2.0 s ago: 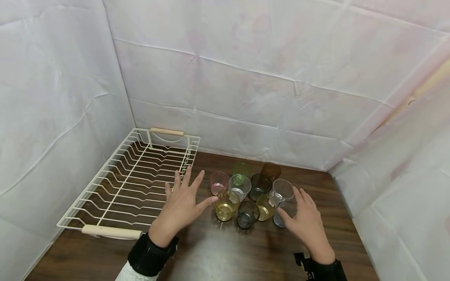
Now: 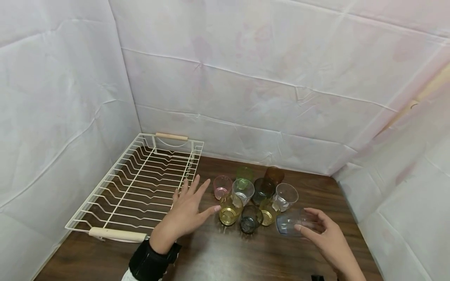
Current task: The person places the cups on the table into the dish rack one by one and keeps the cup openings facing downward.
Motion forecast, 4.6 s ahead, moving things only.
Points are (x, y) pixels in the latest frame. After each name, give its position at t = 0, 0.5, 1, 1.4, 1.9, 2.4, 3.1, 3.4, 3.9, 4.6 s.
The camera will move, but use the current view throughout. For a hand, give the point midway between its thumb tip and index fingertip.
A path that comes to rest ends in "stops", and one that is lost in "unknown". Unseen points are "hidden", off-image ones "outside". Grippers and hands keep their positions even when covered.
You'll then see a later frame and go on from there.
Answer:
blue glass cup: (295, 223) (270, 218) (269, 204) (269, 203) (263, 205) (251, 208) (247, 209) (245, 208) (242, 209) (201, 173)
right hand: (300, 218) (280, 215) (276, 203) (275, 202) (270, 204) (258, 208) (255, 208) (253, 209) (250, 208) (277, 212)

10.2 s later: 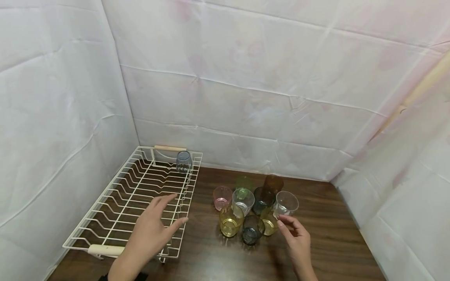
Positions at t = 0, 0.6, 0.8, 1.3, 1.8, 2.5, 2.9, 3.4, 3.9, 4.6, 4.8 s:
small yellow glass cup: (269, 222) (269, 222) (269, 222) (269, 222) (269, 221) (270, 221) (270, 220) (272, 223) (278, 215) (285, 206) (283, 206)
left hand: (179, 207) (176, 214) (177, 215) (180, 219) (183, 221) stops
right hand: (279, 221) (275, 220) (275, 220) (269, 221) (270, 220) (270, 220) (269, 220) (272, 222) (284, 213) (294, 212) (292, 213)

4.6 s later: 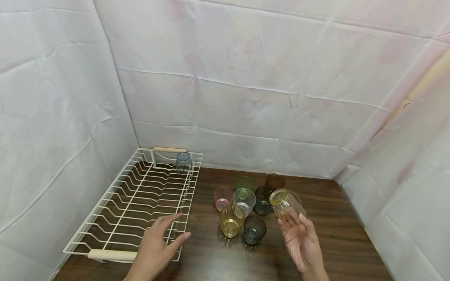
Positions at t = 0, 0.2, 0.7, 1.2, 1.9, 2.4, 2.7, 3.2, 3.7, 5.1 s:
small yellow glass cup: (286, 206) (284, 207) (282, 208) (276, 212) (268, 220) (264, 223) (263, 223) (261, 224) (260, 225) (192, 187)
left hand: (184, 225) (184, 225) (184, 226) (203, 220) (259, 225) (265, 222) (264, 222) (263, 222) (261, 222) (192, 183)
right hand: (296, 212) (294, 213) (291, 215) (285, 218) (275, 221) (269, 224) (269, 224) (267, 225) (266, 226) (269, 221)

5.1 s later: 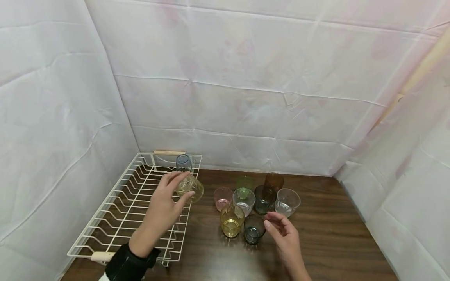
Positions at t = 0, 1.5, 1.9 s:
small yellow glass cup: (190, 187) (181, 177) (181, 175)
left hand: (190, 184) (182, 174) (182, 173)

